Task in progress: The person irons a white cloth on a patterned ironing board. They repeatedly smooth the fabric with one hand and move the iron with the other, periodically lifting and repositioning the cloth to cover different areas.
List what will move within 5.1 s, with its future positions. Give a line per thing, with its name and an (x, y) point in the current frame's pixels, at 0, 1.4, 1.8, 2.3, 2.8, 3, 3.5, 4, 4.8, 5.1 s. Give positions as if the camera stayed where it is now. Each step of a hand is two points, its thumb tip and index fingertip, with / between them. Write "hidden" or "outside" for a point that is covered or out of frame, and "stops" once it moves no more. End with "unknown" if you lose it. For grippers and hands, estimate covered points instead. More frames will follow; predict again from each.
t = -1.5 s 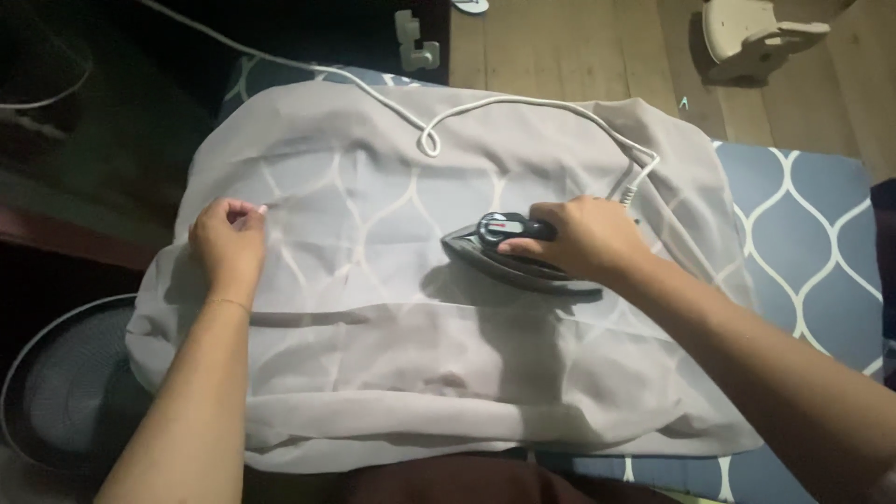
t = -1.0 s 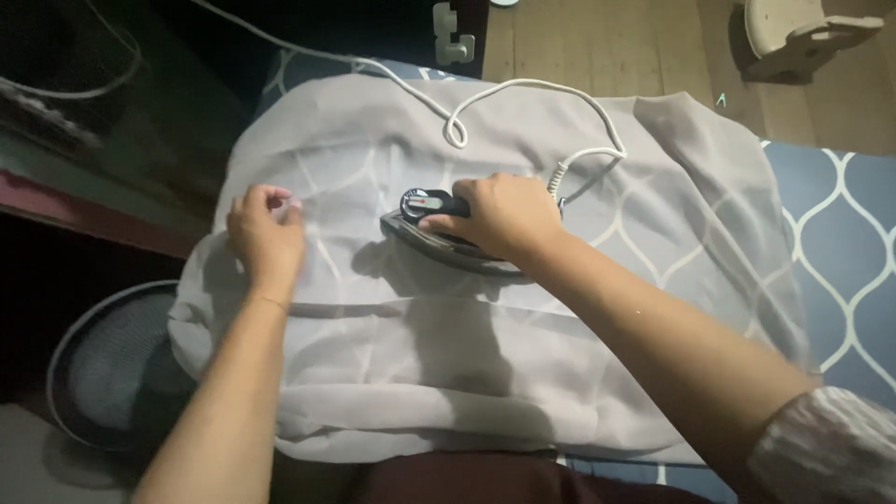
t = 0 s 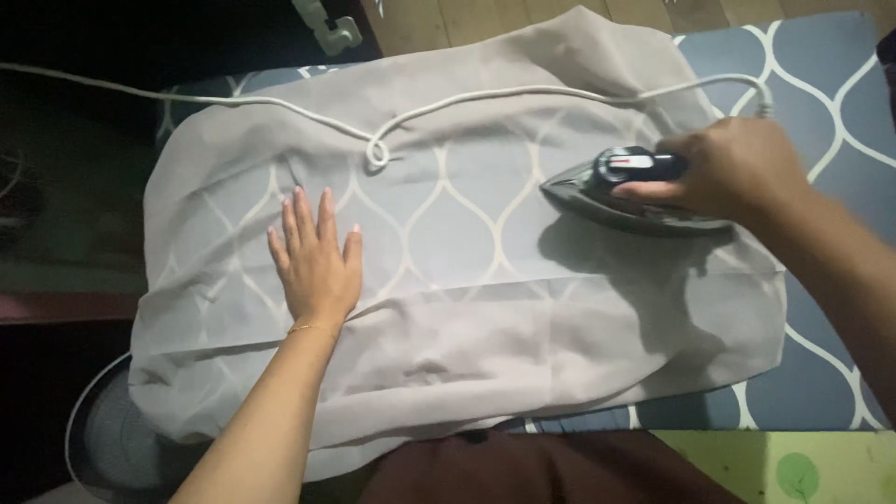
black corded clothes iron: (641, 195) (633, 225) (602, 185) (567, 214) (567, 214) (567, 214) (553, 217) (554, 205) (650, 180) (655, 135)
sheer white cloth: (455, 252) (457, 250) (455, 250) (473, 252) (484, 246) (482, 248) (459, 254) (456, 248) (451, 247) (446, 250)
left hand: (355, 233)/(326, 192) (342, 230)/(309, 198) (340, 231)/(309, 193) (327, 219)/(314, 188) (324, 203)/(315, 186) (328, 195)/(314, 184) (329, 200)/(309, 194) (328, 197)/(308, 191) (324, 206)/(306, 193) (323, 206)/(304, 193)
right hand: (624, 200)/(667, 153) (627, 245)/(660, 218) (572, 195)/(621, 176) (774, 70)/(774, 70) (727, 72)/(734, 87) (728, 78)/(727, 91) (571, 179)/(579, 154) (541, 218)/(565, 182) (629, 199)/(683, 161) (620, 141)/(680, 115)

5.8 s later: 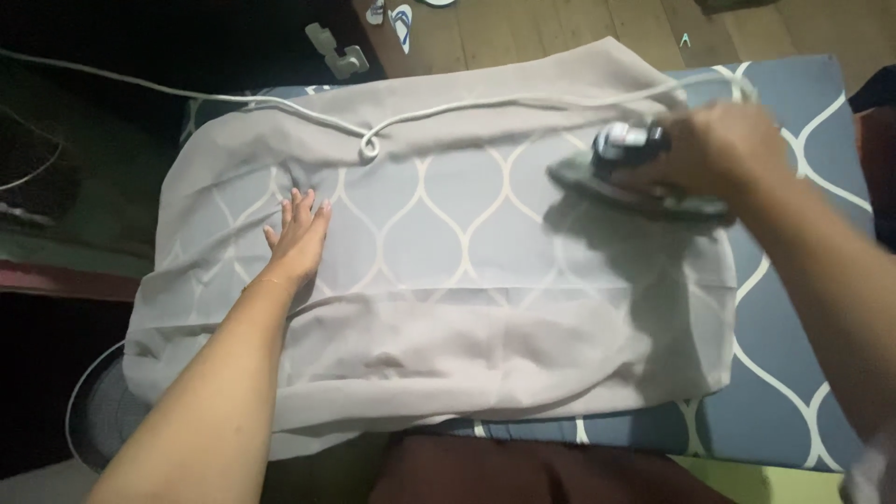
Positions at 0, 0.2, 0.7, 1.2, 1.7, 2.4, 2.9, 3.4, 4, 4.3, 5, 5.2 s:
black corded clothes iron: (647, 171) (655, 150) (605, 155) (459, 188) (578, 244) (622, 189) (591, 182) (591, 182) (578, 182) (575, 187) (686, 284) (732, 241)
sheer white cloth: (440, 252) (438, 250) (446, 252) (460, 262) (446, 256) (458, 257) (441, 267) (452, 273) (444, 270) (445, 264) (459, 256) (455, 258)
left hand: (324, 205)/(310, 194) (327, 205)/(313, 193) (335, 208)/(318, 194) (317, 236)/(321, 200) (320, 232)/(316, 201) (325, 232)/(316, 201) (411, 294)/(407, 267) (462, 329)/(449, 325) (373, 256)/(363, 235) (335, 253)/(318, 216) stops
right hand: (613, 183)/(678, 153) (622, 152)/(672, 125) (571, 151)/(631, 141) (438, 202)/(457, 170) (566, 261)/(588, 232) (587, 201)/(641, 171) (721, 201)/(742, 202) (752, 272)/(763, 289) (580, 177)/(609, 135) (545, 194)/(588, 169) (699, 305)/(720, 281) (723, 253)/(772, 226)

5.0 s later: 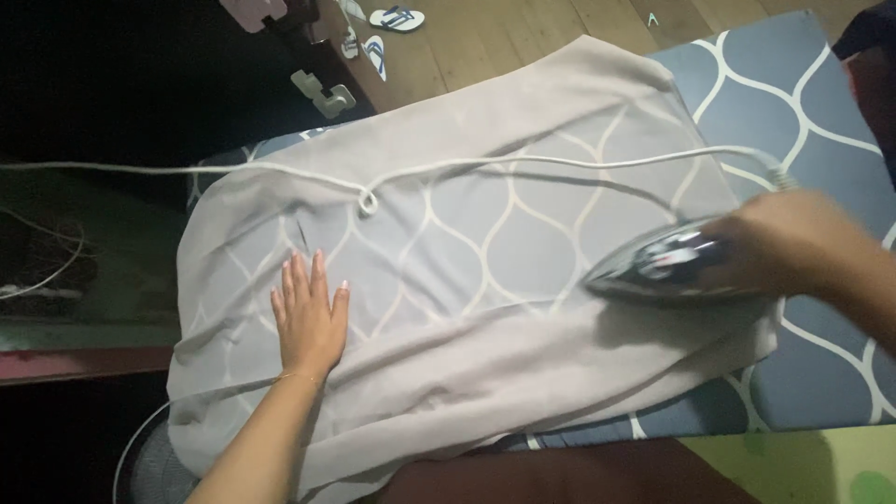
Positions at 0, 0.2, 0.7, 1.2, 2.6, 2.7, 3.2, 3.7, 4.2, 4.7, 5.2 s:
black corded clothes iron: (683, 266) (720, 219) (531, 262) (443, 255) (441, 275) (428, 274) (374, 262) (378, 253) (319, 271) (348, 326) (335, 314)
sheer white cloth: (462, 273) (459, 275) (451, 276) (442, 287) (409, 307) (409, 305) (427, 306) (425, 310) (426, 308) (419, 306) (404, 310)
left hand: (344, 289)/(317, 254) (344, 289)/(318, 258) (324, 285)/(305, 254) (235, 313)/(216, 315) (208, 312)/(201, 317) (202, 308)/(201, 315) (222, 298)/(217, 301) (185, 285)/(179, 293) (179, 284)/(176, 288) (175, 286)/(171, 293) (220, 310)/(189, 309)
right hand: (700, 285)/(715, 259) (713, 232)/(754, 199) (512, 280)/(541, 247) (411, 263)/(434, 235) (417, 300)/(438, 260) (406, 295)/(428, 263) (353, 274)/(366, 249) (344, 274)/(373, 237) (285, 287)/(308, 249) (324, 358)/(343, 320) (307, 344)/(326, 308)

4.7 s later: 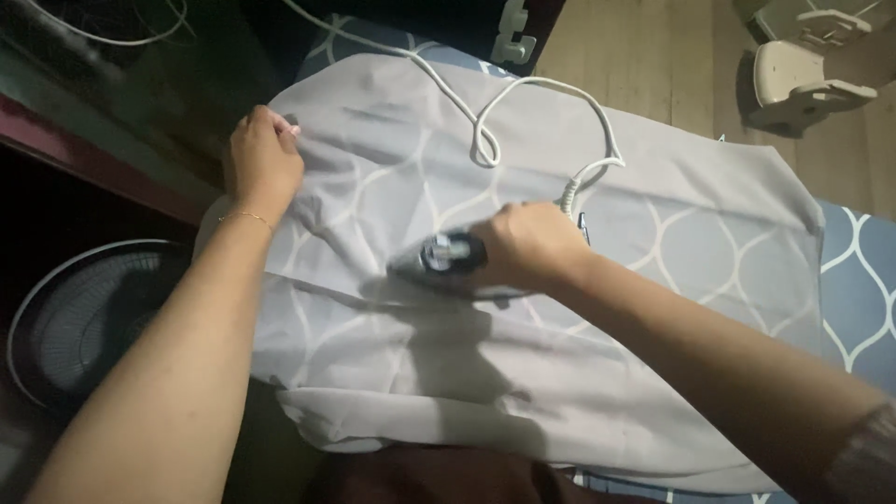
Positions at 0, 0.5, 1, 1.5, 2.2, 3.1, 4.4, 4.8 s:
black corded clothes iron: (473, 263) (466, 246) (497, 211) (520, 271) (640, 215) (789, 242) (794, 294) (820, 250)
sheer white cloth: (512, 277) (503, 274) (507, 271) (513, 266) (544, 260) (557, 264) (554, 270) (564, 264)
left hand: (290, 130)/(282, 134) (327, 179)/(293, 160) (319, 178)/(310, 178) (392, 188)/(400, 161) (456, 207)/(451, 165) (446, 199)/(428, 157) (469, 176)/(427, 160) (469, 177)/(428, 160)
right hand: (463, 283)/(491, 257) (452, 262)/(477, 237) (475, 218)/(511, 198) (512, 282)/(541, 266) (614, 223)/(652, 212) (768, 243)/(794, 224) (779, 297)/(797, 288) (790, 260)/(825, 245)

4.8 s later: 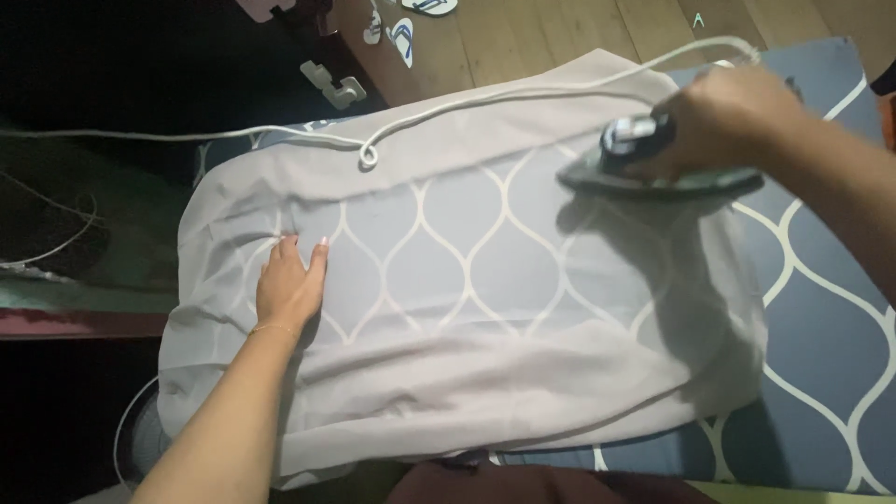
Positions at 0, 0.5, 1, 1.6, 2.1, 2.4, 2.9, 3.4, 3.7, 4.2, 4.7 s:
black corded clothes iron: (664, 160) (660, 231) (507, 252) (511, 251) (415, 302) (321, 333) (271, 317) (395, 319) (420, 252) (418, 205) (543, 251)
sheer white cloth: (465, 269) (453, 271) (452, 275) (426, 287) (429, 293) (434, 294) (426, 291) (391, 300) (396, 288) (418, 280) (430, 283)
left hand: (320, 243)/(295, 240) (315, 249)/(294, 236) (295, 258)/(301, 237) (249, 290)/(241, 266) (212, 316)/(206, 322) (199, 314)/(197, 315) (194, 318)/(192, 321) (285, 292)/(263, 268) (314, 280)/(292, 247) (321, 277)/(296, 243) (322, 280)/(299, 245)
right hand: (631, 186)/(675, 148) (646, 253)/(686, 220) (494, 266)/(524, 237) (489, 256)/(537, 224) (421, 311)/(438, 281) (330, 344)/(342, 308) (278, 323)/(295, 288) (416, 327)/(428, 301) (422, 250)/(454, 225) (394, 204)/(439, 175) (511, 251)/(580, 241)

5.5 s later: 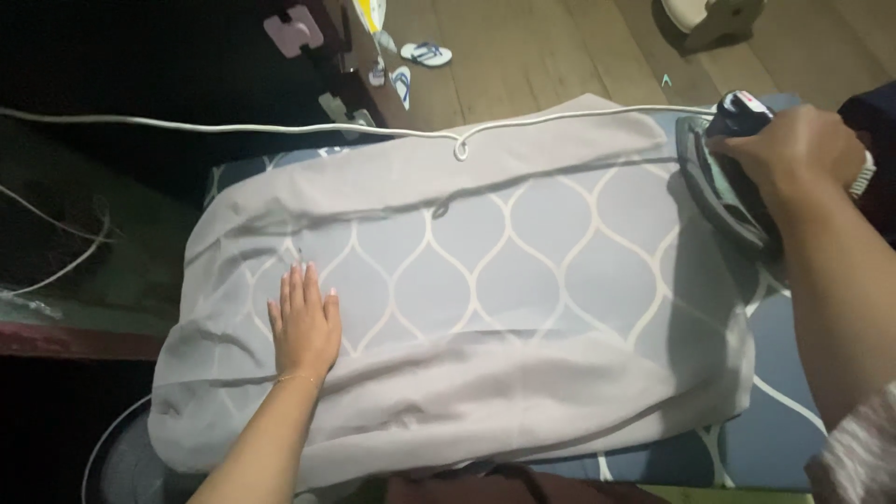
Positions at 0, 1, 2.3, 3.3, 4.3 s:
sheer white cloth: (459, 297) (445, 302) (440, 294) (412, 290) (408, 308)
left hand: (331, 296)/(310, 268) (283, 291)/(268, 292) (187, 221)/(171, 224) (200, 441)/(218, 477) (169, 475)/(207, 473)
right hand: (703, 145)/(778, 149) (702, 254)/(721, 239) (666, 162)/(670, 170) (599, 278)/(628, 273) (623, 259)/(628, 268)

